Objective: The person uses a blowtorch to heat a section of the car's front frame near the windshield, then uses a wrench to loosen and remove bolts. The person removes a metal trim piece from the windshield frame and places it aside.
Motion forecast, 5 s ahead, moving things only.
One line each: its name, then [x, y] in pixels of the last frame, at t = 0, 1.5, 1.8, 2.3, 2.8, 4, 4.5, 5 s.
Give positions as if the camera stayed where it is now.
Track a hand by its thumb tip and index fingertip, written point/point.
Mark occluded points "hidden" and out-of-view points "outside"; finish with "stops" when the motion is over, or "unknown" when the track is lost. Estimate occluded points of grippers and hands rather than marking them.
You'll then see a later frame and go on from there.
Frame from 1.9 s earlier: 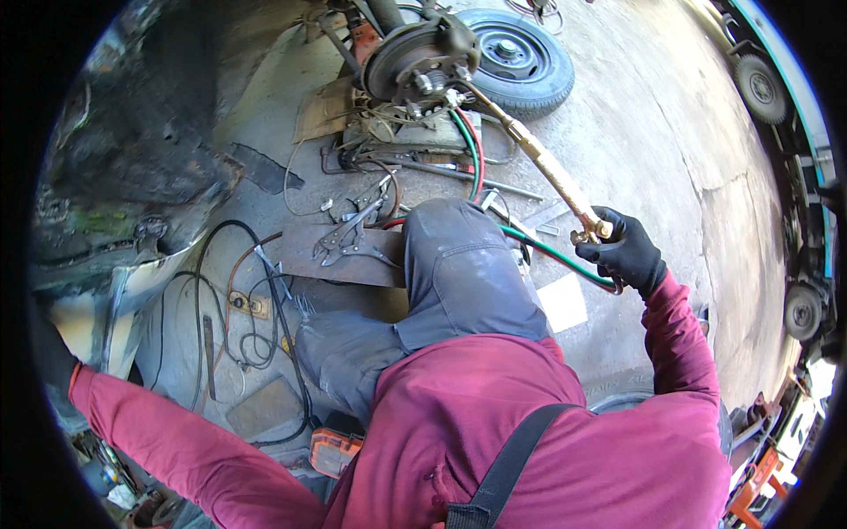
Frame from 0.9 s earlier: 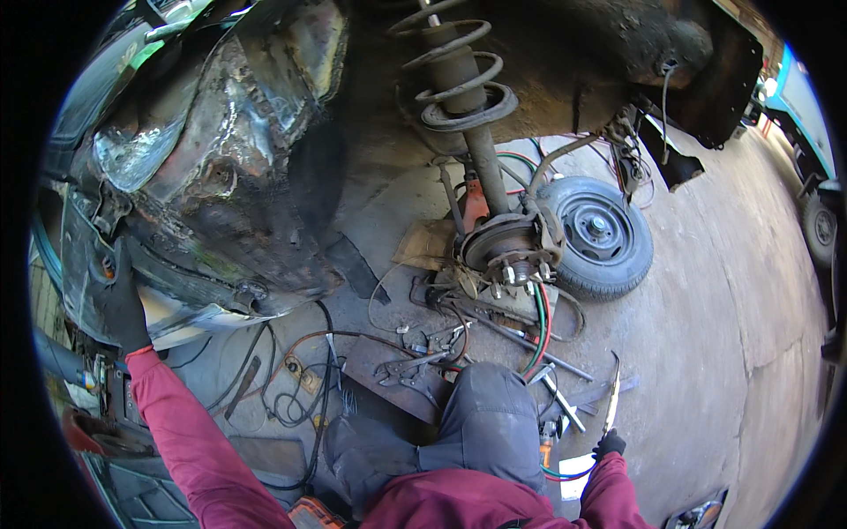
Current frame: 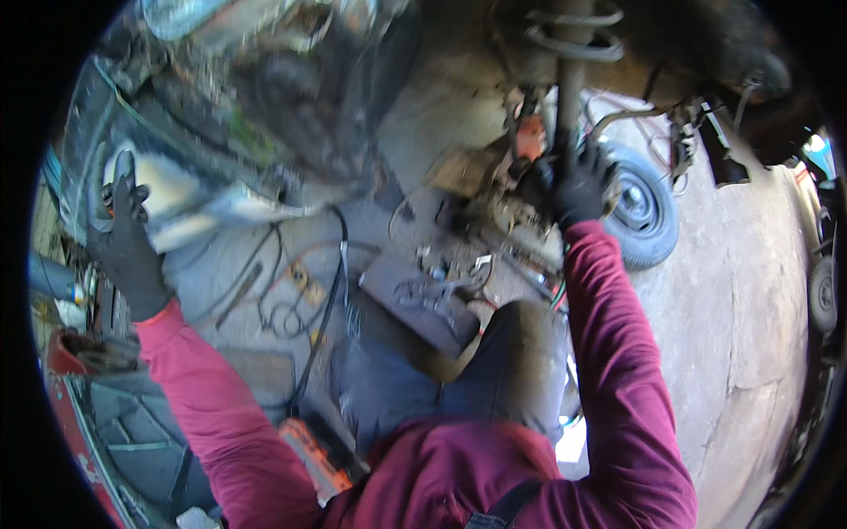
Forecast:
small orange lighter: [109, 201] [423, 317] stops
left hand: [138, 184]/[123, 153] [385, 314]/[373, 296] [279, 283]/[264, 263] [179, 191]/[170, 168] [162, 167]/[154, 144] [170, 189]/[150, 168] [170, 188]/[153, 165] [178, 198]/[163, 176]
right hand: [540, 163]/[571, 127] [556, 162]/[579, 129] [551, 166]/[573, 131] [615, 217]/[607, 202] [547, 436]/[543, 443] unknown

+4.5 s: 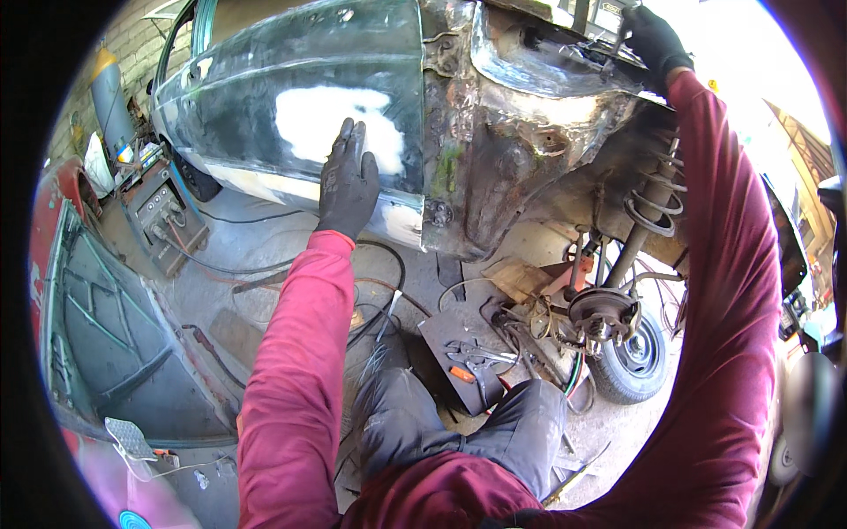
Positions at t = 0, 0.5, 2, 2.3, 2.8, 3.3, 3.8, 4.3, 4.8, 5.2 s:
chrome ratchet wrench with socket extension: [625, 26] hidden [452, 278] [444, 288] [435, 288] [418, 294] [423, 285] [423, 299] [420, 279] [420, 283]
left hand: [368, 155]/[360, 125] [368, 167]/[361, 140] [423, 231]/[442, 234] [432, 256]/[426, 252] [417, 259]/[415, 247] [419, 249]/[414, 245] [416, 244]/[415, 253] [421, 248]/[413, 255] [412, 243]/[412, 247] [412, 240]/[414, 250]

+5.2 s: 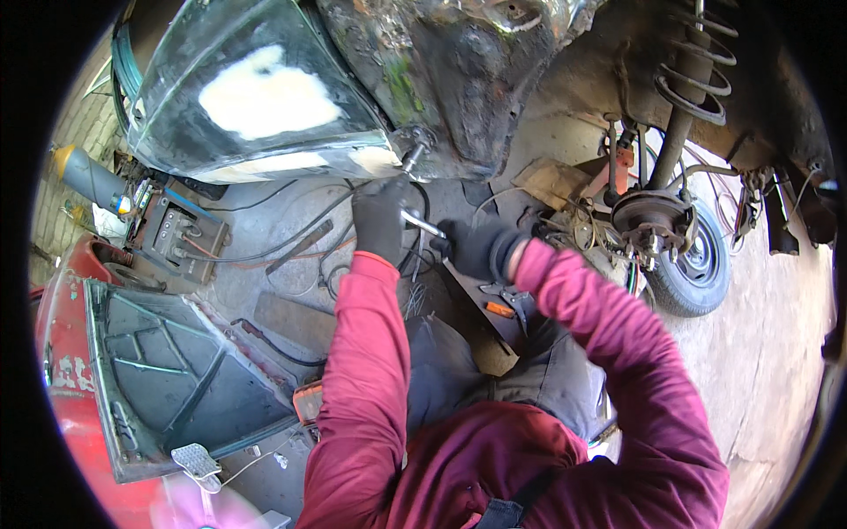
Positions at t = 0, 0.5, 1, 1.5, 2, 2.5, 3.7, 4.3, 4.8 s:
chrome ratchet wrench with socket extension: [422, 224] [428, 227] [420, 227] [416, 218] [412, 220] [410, 225] [403, 233] [415, 222] [424, 225]
left hand: [400, 178]/[407, 188] [409, 177]/[404, 187] [401, 179]/[403, 188] [401, 163]/[393, 171] [405, 164]/[398, 169] [408, 165]/[399, 173] [405, 169]/[397, 177] [409, 166]/[396, 176] [416, 170]/[400, 169]
right hand: [430, 244]/[438, 233] [424, 250]/[424, 240] [429, 246]/[434, 234] [419, 231]/[423, 225] [416, 232]/[414, 222] [402, 231]/[404, 225] [398, 255]/[398, 243] [399, 235]/[404, 228] [415, 234]/[425, 227]

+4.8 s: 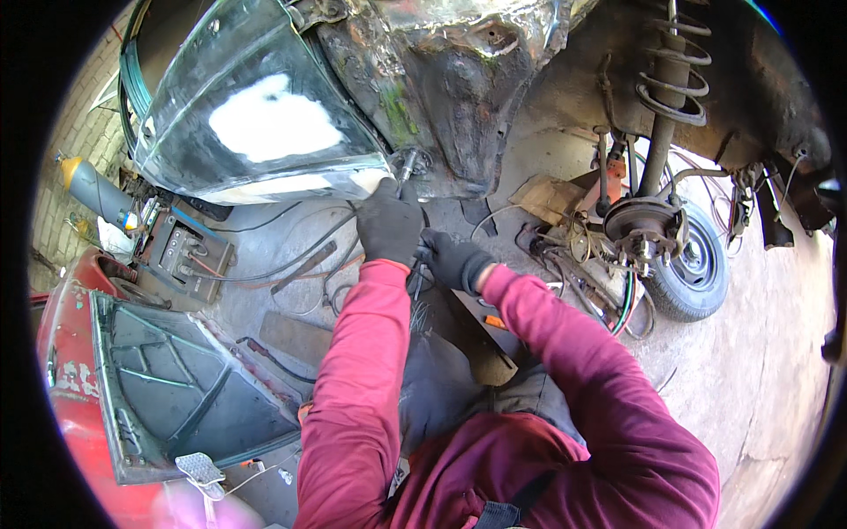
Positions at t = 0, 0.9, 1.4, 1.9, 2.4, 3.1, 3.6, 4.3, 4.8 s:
chrome ratchet wrench with socket extension: [422, 242] [408, 227] [413, 243] [417, 235] [388, 217] [368, 174] [332, 119] [287, 115] [303, 106]
left hand: [413, 190]/[398, 189] [402, 195]/[398, 197] [402, 183]/[390, 198] [399, 180]/[393, 189] [361, 166]/[364, 175] [339, 105]/[332, 107] [315, 48]/[305, 51] [303, 35]/[291, 29] [296, 39]/[297, 42]
right hand: [414, 251]/[424, 244] [420, 242]/[427, 226] [409, 259]/[420, 252] [422, 252]/[430, 248] [406, 239]/[398, 217] [380, 205]/[382, 161] [343, 146]/[340, 110] [284, 140]/[291, 106] [313, 127]/[312, 92]

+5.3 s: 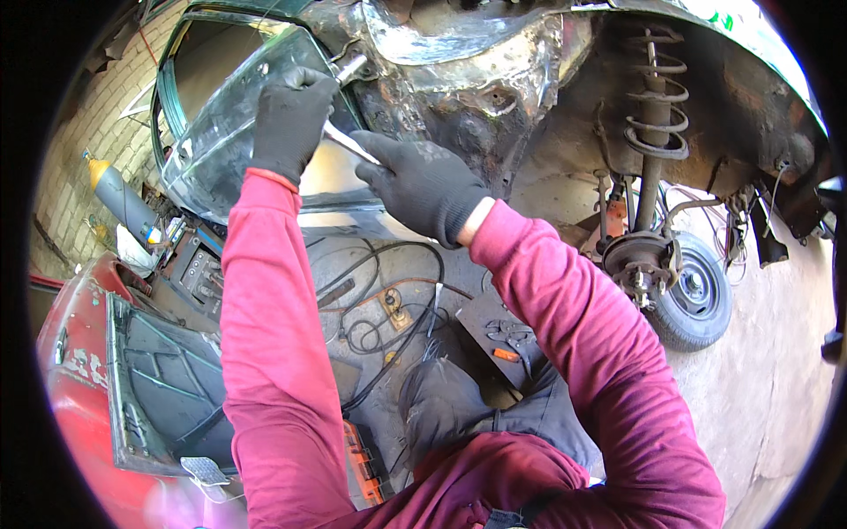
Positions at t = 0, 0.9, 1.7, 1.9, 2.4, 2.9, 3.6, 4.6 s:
chrome ratchet wrench with socket extension: [347, 143] [330, 127] [342, 126] [391, 216] [460, 280] [437, 268] [422, 250] [581, 349]
left hand: [328, 85]/[329, 90] [335, 59]/[322, 68] [308, 86]/[311, 77] [387, 163]/[388, 158] [306, 94]/[285, 68] [303, 88]/[277, 70] [303, 88]/[277, 73] [324, 101]/[288, 84]
right hand: [365, 168]/[360, 137] [340, 153]/[343, 124] [356, 164]/[349, 139] [405, 246]/[397, 195] [442, 274]/[454, 254] [418, 261]/[430, 244] [401, 260]/[427, 252] [579, 384]/[587, 361]

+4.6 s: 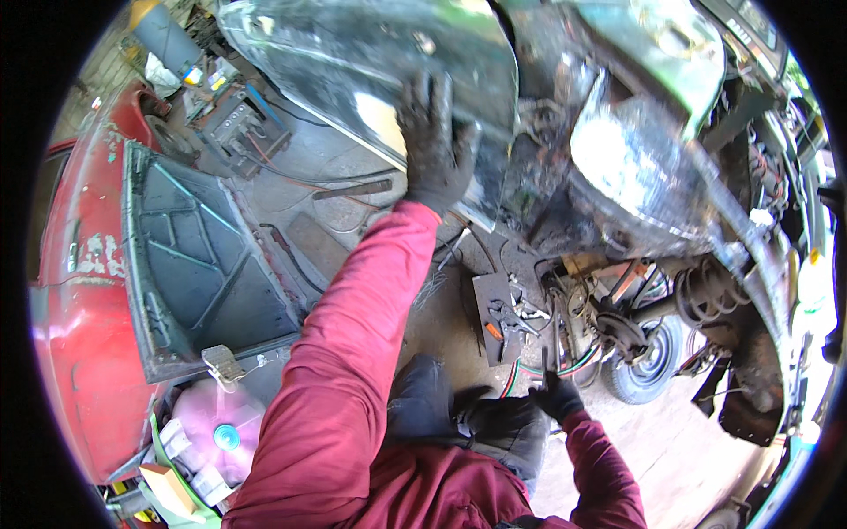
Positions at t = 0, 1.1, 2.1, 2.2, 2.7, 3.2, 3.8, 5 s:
dark green car door with white filler patch: [377, 79] [377, 79] [377, 79] [377, 79] [377, 79] [336, 83] [326, 88] [357, 89]
left hand: [481, 125]/[446, 72] [202, 77]/[192, 46] unknown
right hand: [530, 392]/[544, 377] [532, 403]/[548, 395] [451, 257]/[445, 272] [443, 238]/[436, 251] [447, 198]/[426, 195] [414, 167]/[399, 166] [403, 167]/[392, 165] [376, 182]/[374, 172]

